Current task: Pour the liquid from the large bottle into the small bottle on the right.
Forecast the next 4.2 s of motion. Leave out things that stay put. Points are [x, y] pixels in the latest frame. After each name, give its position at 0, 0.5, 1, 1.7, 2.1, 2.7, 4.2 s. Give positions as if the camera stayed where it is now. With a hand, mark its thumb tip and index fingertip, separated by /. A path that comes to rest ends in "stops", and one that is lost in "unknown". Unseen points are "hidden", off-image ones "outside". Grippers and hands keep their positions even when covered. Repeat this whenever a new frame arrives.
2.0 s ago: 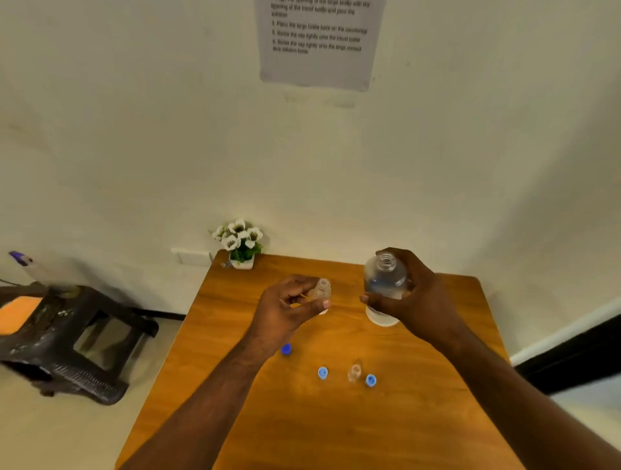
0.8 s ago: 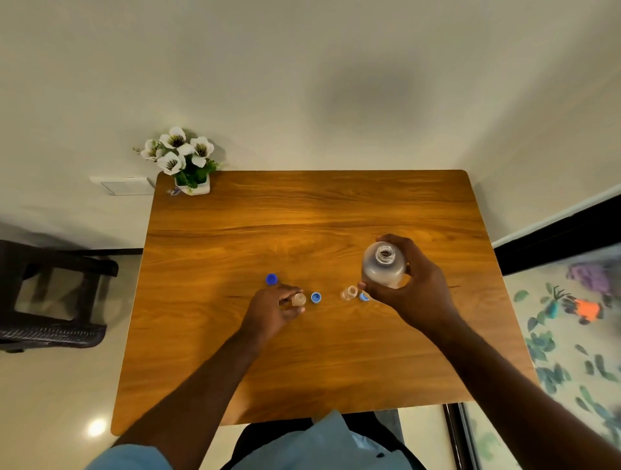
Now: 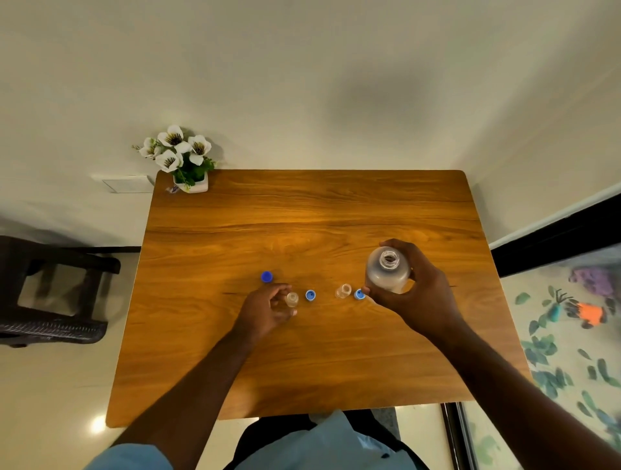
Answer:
large clear plastic bottle: [388, 270] [419, 277] [459, 284] [501, 245] outside outside outside
small clear bottle: [343, 291] [343, 291] [345, 292] [394, 222] [518, 114] hidden outside
left hand: [296, 316]/[290, 287] [339, 306]/[327, 275] [356, 294]/[337, 276] [412, 236]/[404, 203] [560, 136]/[524, 84] unknown
right hand: [365, 291]/[384, 244] [397, 298]/[415, 249] [438, 305]/[452, 257] [477, 260]/[495, 197] [569, 137]/outside unknown

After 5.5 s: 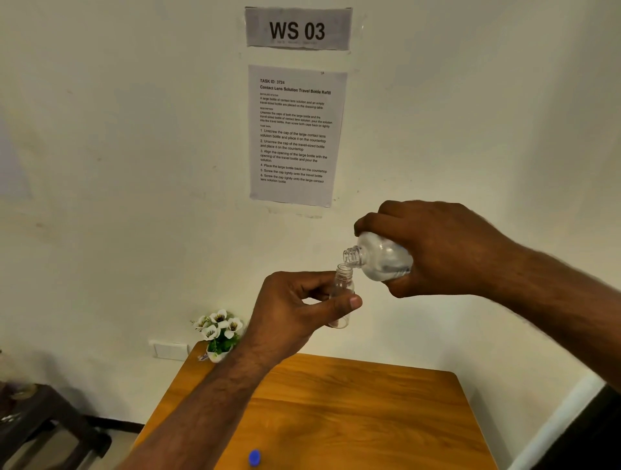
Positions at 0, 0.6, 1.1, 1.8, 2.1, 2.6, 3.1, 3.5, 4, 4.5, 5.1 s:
small clear bottle: [341, 296] [338, 295] [336, 295] [336, 295] [336, 293] [337, 294] [337, 294] [335, 296] [333, 298] [331, 301] [329, 302]
left hand: [356, 296]/[353, 286] [352, 297]/[349, 285] [349, 296]/[347, 284] [349, 295]/[348, 282] [349, 293]/[347, 281] [351, 296]/[349, 284] [352, 295]/[351, 281] [351, 295]/[350, 280] [349, 298]/[348, 279] [345, 301]/[342, 284] [345, 303]/[343, 285]

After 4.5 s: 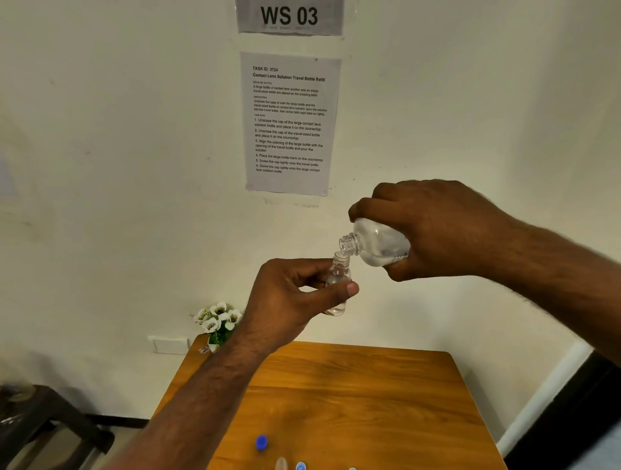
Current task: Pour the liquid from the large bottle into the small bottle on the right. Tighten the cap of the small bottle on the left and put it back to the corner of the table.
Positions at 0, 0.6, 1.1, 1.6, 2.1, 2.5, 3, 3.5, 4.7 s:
large clear plastic bottle: [378, 242] [378, 244] [379, 244] [382, 250] [374, 292] [378, 358] [381, 417] [379, 437] [291, 382]
small clear bottle: [338, 284] [337, 285] [337, 286] [341, 291] [333, 318] [332, 375] [334, 454] outside outside
left hand: [352, 284]/[348, 268] [352, 285]/[350, 268] [350, 287]/[349, 270] [355, 292]/[355, 277] [344, 320]/[343, 305] [343, 382]/[337, 363] [348, 465]/[339, 446] outside [289, 444]/[266, 409]
right hand: [389, 267]/[354, 218] [386, 269]/[354, 219] [387, 269]/[353, 219] [391, 278]/[359, 226] [360, 325]/[356, 269] [355, 374]/[369, 327] [365, 440]/[374, 394] [366, 459]/[373, 413] [279, 399]/[288, 362]

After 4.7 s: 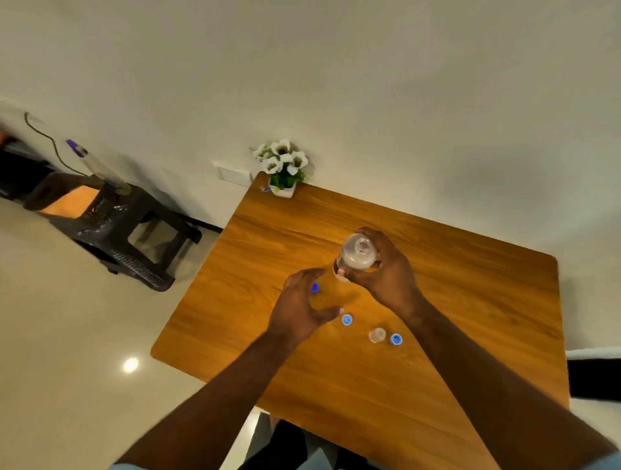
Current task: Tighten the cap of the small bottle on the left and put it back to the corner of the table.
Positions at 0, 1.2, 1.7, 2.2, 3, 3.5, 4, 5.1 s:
large clear plastic bottle: [356, 255] [294, 245] stops
small clear bottle: [329, 315] [329, 315] [329, 315] [329, 314] [379, 265] [433, 213] [501, 142] outside
small light blue cap: [347, 320] [347, 320] [346, 318] [349, 310] [414, 253] [451, 194] [530, 109] hidden
left hand: [342, 309]/[323, 270] [301, 315]/[300, 275] [332, 326]/[332, 299] [332, 324]/[334, 307] [386, 275]/[385, 255] [444, 224]/[435, 206] [521, 149]/[509, 146] outside
right hand: [340, 271]/[358, 233] [332, 271]/[339, 247] [345, 319]/[351, 306] [351, 306]/[352, 300] [412, 257]/[411, 241] [466, 196]/[446, 180] [550, 101]/[528, 85] unknown

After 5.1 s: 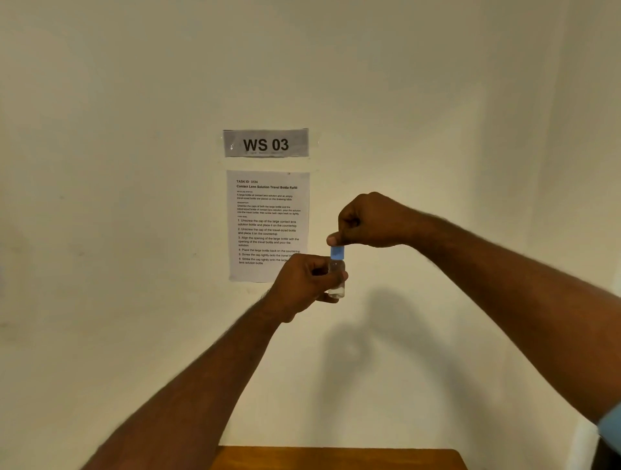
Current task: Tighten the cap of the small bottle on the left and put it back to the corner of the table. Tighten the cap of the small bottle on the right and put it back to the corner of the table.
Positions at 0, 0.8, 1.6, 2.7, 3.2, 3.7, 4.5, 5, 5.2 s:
small clear bottle: [336, 278] [337, 287] [337, 277] [387, 402] [400, 441] [400, 449] [400, 456] stops
small light blue cap: [337, 253] [339, 263] [336, 253] [388, 389] [401, 431] [403, 441] stops
left hand: [341, 273]/[343, 272] [342, 281]/[344, 280] [344, 271]/[341, 269] [359, 437]/[340, 391] [363, 467]/[347, 425] outside/[344, 434] outside outside outside
right hand: [328, 239]/[344, 239] [327, 251]/[336, 249] [338, 243]/[330, 242] [379, 395]/[390, 391] [398, 442]/[399, 437] [396, 453]/[404, 442] outside outside outside

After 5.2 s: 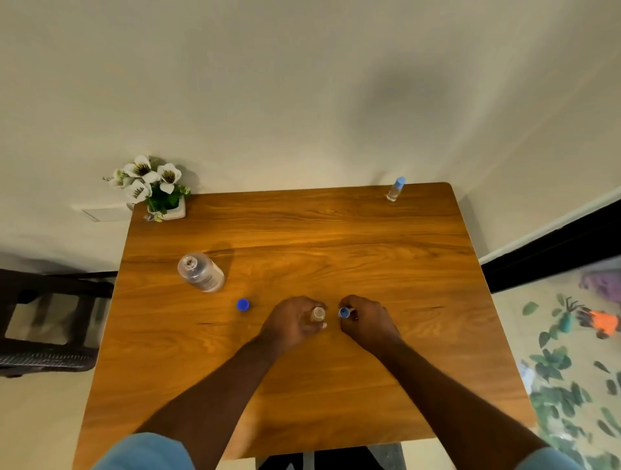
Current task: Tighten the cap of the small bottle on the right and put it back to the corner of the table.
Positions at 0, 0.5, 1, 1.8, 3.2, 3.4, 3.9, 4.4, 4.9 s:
small clear bottle: [318, 315] [298, 244] [299, 65] outside hidden outside [377, 131] [437, 186] [412, 192]
small light blue cap: [344, 312] [332, 248] outside hidden hidden hidden [398, 92] [444, 176] [418, 183]
left hand: [326, 325]/[326, 308] [307, 252]/[307, 248] [318, 91]/[310, 64] outside unknown
right hand: [343, 319]/[340, 308] [328, 261]/[334, 245] outside unknown

